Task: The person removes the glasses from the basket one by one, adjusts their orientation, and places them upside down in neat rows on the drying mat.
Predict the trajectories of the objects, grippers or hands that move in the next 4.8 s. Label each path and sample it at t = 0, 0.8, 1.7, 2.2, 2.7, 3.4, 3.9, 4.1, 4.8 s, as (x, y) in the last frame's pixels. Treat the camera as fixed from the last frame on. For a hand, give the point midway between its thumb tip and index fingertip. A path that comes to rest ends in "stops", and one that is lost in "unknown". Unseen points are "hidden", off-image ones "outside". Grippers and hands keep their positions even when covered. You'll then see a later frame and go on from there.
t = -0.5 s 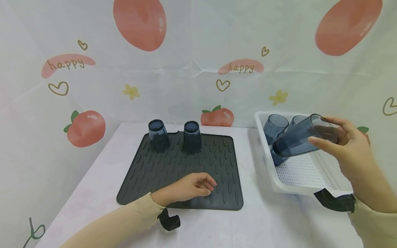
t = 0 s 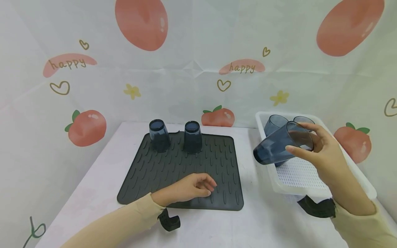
blue translucent glass: (282, 145) (257, 153) (244, 161) (242, 162) (241, 161) stops
left hand: (211, 192) (211, 191) (213, 183) (216, 172) (220, 168) (224, 168) stops
right hand: (294, 137) (267, 147) (255, 156) (254, 157) (252, 156) stops

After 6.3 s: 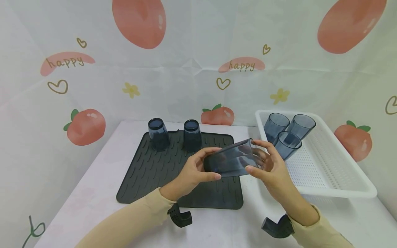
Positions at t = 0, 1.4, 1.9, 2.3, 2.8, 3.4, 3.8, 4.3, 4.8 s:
blue translucent glass: (233, 159) (223, 159) (218, 158) (214, 153) (214, 150) (218, 146) (219, 143) stops
left hand: (220, 163) (207, 154) (203, 154) (200, 150) (202, 147) (207, 142) (211, 136) (218, 136) (218, 134)
right hand: (248, 155) (245, 157) (252, 154) (248, 165) (236, 184) (227, 200) stops

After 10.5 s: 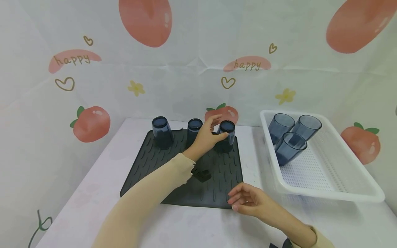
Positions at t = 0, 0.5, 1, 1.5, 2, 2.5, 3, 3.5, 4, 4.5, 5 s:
left hand: (223, 124) (218, 138) (223, 167) (224, 182) (224, 193) stops
right hand: (230, 203) (230, 203) (231, 202) (231, 202) (231, 202) (234, 196) (248, 175) (267, 146) (289, 119) (303, 113) (302, 123)

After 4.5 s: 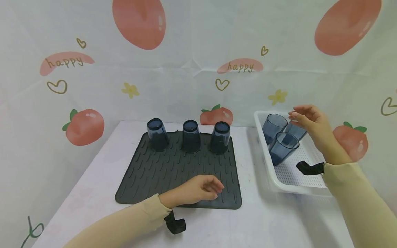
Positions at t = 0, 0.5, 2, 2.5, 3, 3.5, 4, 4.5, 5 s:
blue translucent glass: (283, 148) (283, 148) (283, 148) (282, 147) (282, 147) (283, 147) (284, 147) (293, 143) (296, 136)
right hand: (294, 113) (294, 123) (287, 141) (285, 143) (284, 142) (284, 143) (285, 142) (294, 136) (301, 129)

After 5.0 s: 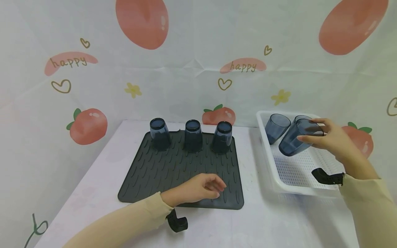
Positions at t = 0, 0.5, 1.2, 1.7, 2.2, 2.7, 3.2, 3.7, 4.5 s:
blue translucent glass: (300, 138) (301, 134) (295, 130) (285, 132) (272, 137) (259, 147) (252, 156) (248, 160) (245, 159)
left hand: (220, 193) (220, 194) (220, 194) (219, 194) (219, 194) (218, 194) (217, 191) (215, 176) (223, 163)
right hand: (305, 129) (310, 124) (306, 124) (298, 127) (286, 133) (272, 144) (265, 152) (262, 155) (259, 154)

